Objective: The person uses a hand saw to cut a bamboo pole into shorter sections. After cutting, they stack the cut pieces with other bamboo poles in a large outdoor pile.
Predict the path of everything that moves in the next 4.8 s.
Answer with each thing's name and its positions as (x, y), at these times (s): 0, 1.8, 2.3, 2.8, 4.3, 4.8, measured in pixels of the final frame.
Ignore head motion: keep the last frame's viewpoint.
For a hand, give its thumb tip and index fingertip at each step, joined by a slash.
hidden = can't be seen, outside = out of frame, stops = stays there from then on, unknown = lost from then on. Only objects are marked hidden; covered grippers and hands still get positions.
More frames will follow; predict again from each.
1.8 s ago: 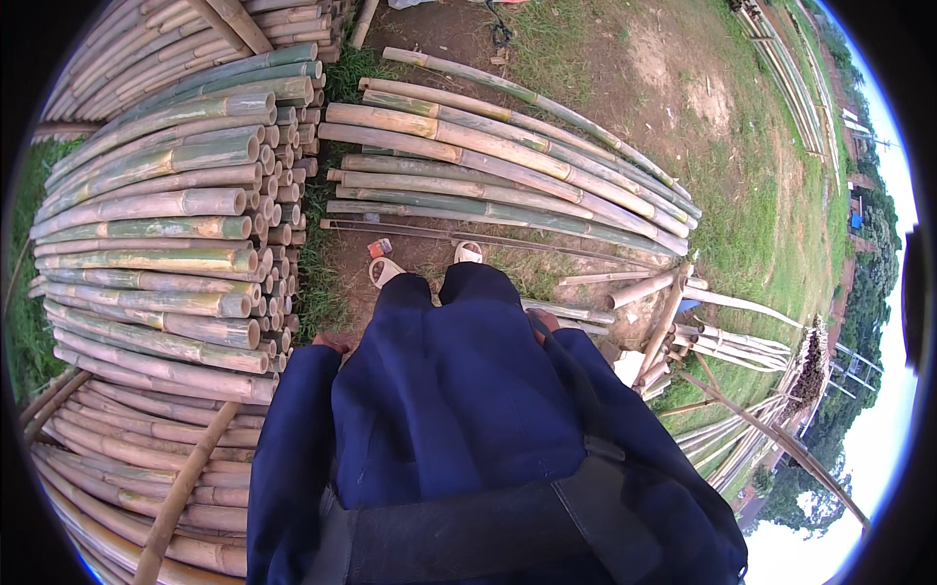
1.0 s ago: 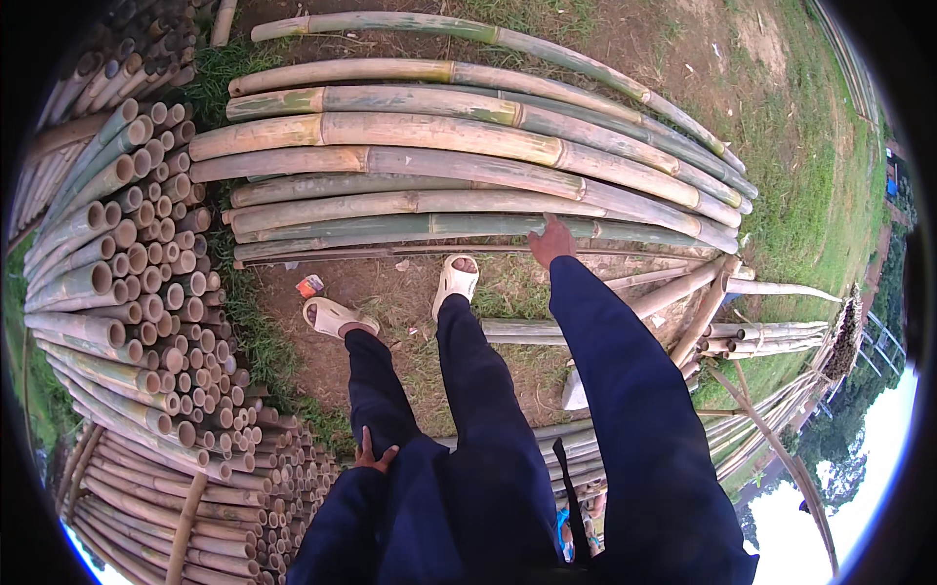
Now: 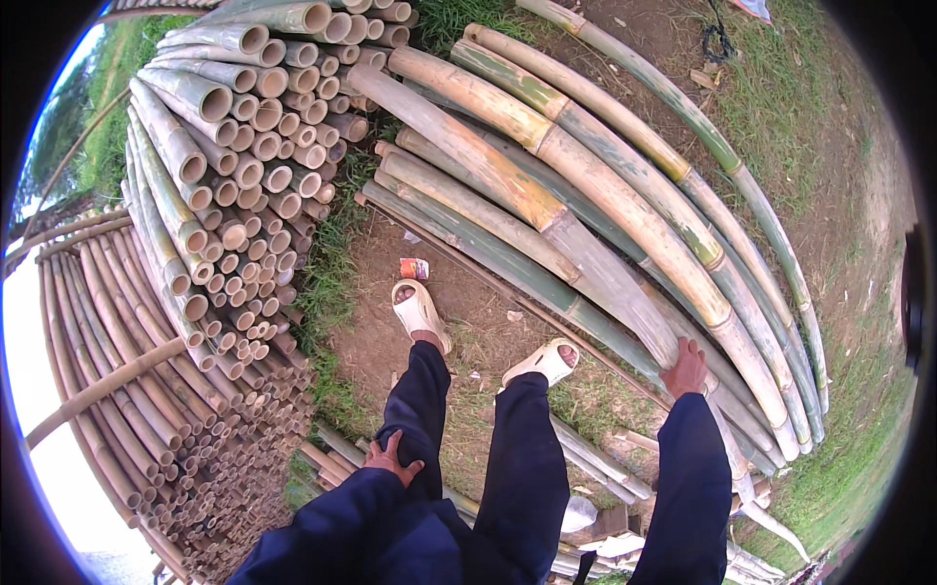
grey bamboo pole with an orange patch: (564, 234) (391, 240) (340, 212) (329, 179) (141, 84) (169, 39)
left hand: (423, 467)/(394, 430) (403, 440)/(395, 419) (402, 442)/(383, 425) (412, 445)/(394, 418) (392, 410)/(388, 397) (380, 413)/(379, 400)
right hand: (667, 374)/(681, 342) (648, 426)/(649, 420) (640, 375)/(633, 375) (703, 478)/(694, 481) (297, 139)/(307, 148) outside/(314, 1)

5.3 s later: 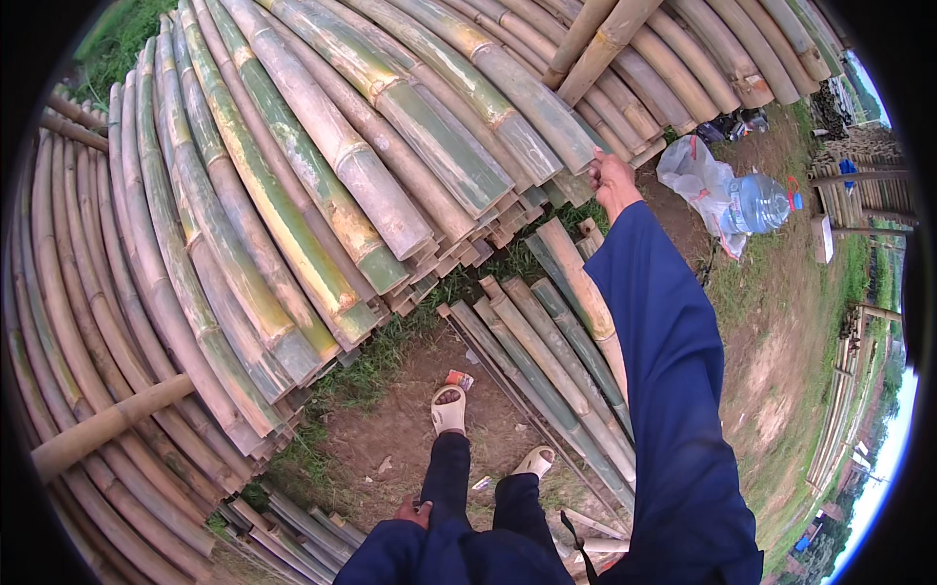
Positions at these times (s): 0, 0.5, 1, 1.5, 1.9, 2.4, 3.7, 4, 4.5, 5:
grey bamboo pole with an orange patch: (476, 51) (506, 68) stops
thick tan and green bamboo pole: (583, 285) (583, 285) (583, 285) (583, 285) (608, 366) (581, 378) (539, 227) (504, 161) (563, 313) (537, 316)
left hand: (429, 502)/(419, 497) (452, 506)/(423, 487) (452, 516)/(442, 491) (467, 515)/(451, 490) (470, 514)/(458, 495) (473, 514)/(458, 495) (474, 494)/(451, 479) (470, 492)/(448, 478) (464, 499)/(451, 483) (462, 515)/(452, 498)
right hand: (591, 144)/(591, 153) (588, 255)/(585, 249) (564, 447)/(563, 453) (612, 449)/(620, 442) (623, 425)/(648, 412) (615, 437)/(629, 420) (588, 343)/(610, 314) (543, 264)/(573, 222) (674, 427)/(677, 416) (631, 460)/(631, 461)

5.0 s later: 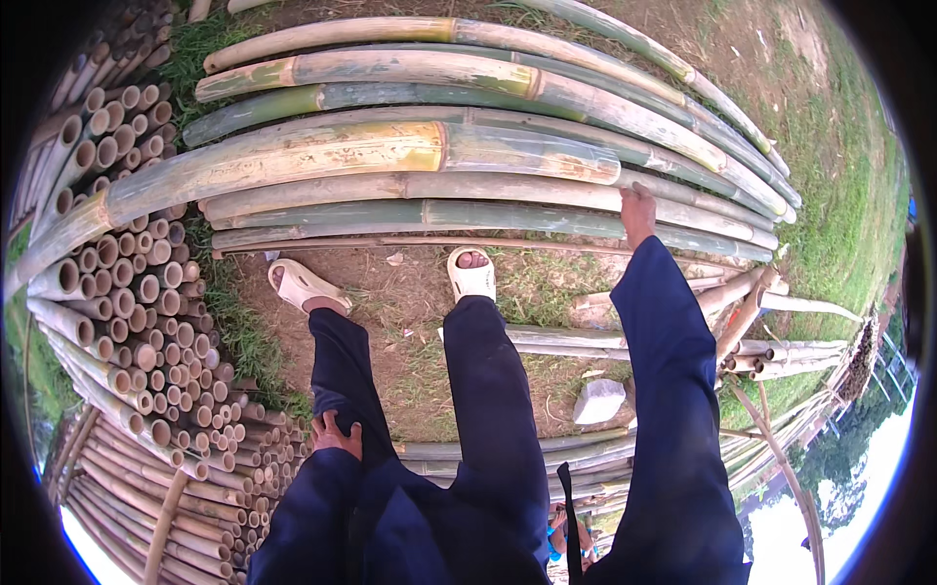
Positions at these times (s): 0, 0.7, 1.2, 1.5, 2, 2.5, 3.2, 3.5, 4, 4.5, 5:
thick tan and green bamboo pole: (278, 156) (225, 172) (149, 155) (111, 186) (66, 218) (47, 244) hidden hidden (35, 212) (38, 199) (53, 174)
left hand: (355, 428)/(333, 413) (362, 414)/(336, 404) (332, 397)/(313, 385) (318, 397)/(306, 385) (316, 386)/(305, 377) (301, 383)/(298, 372) (292, 385)/(291, 374) (294, 393)/(293, 381) (293, 389)/(293, 375) (284, 390)/(285, 376) (281, 391)/(285, 382)
right hand: (621, 187)/(631, 185) (698, 239)/(694, 246) (734, 140)/(733, 157) (648, 118)/(653, 144) (285, 76)/(308, 91) (137, 132)/(153, 132) (69, 110)/(77, 110) unknown

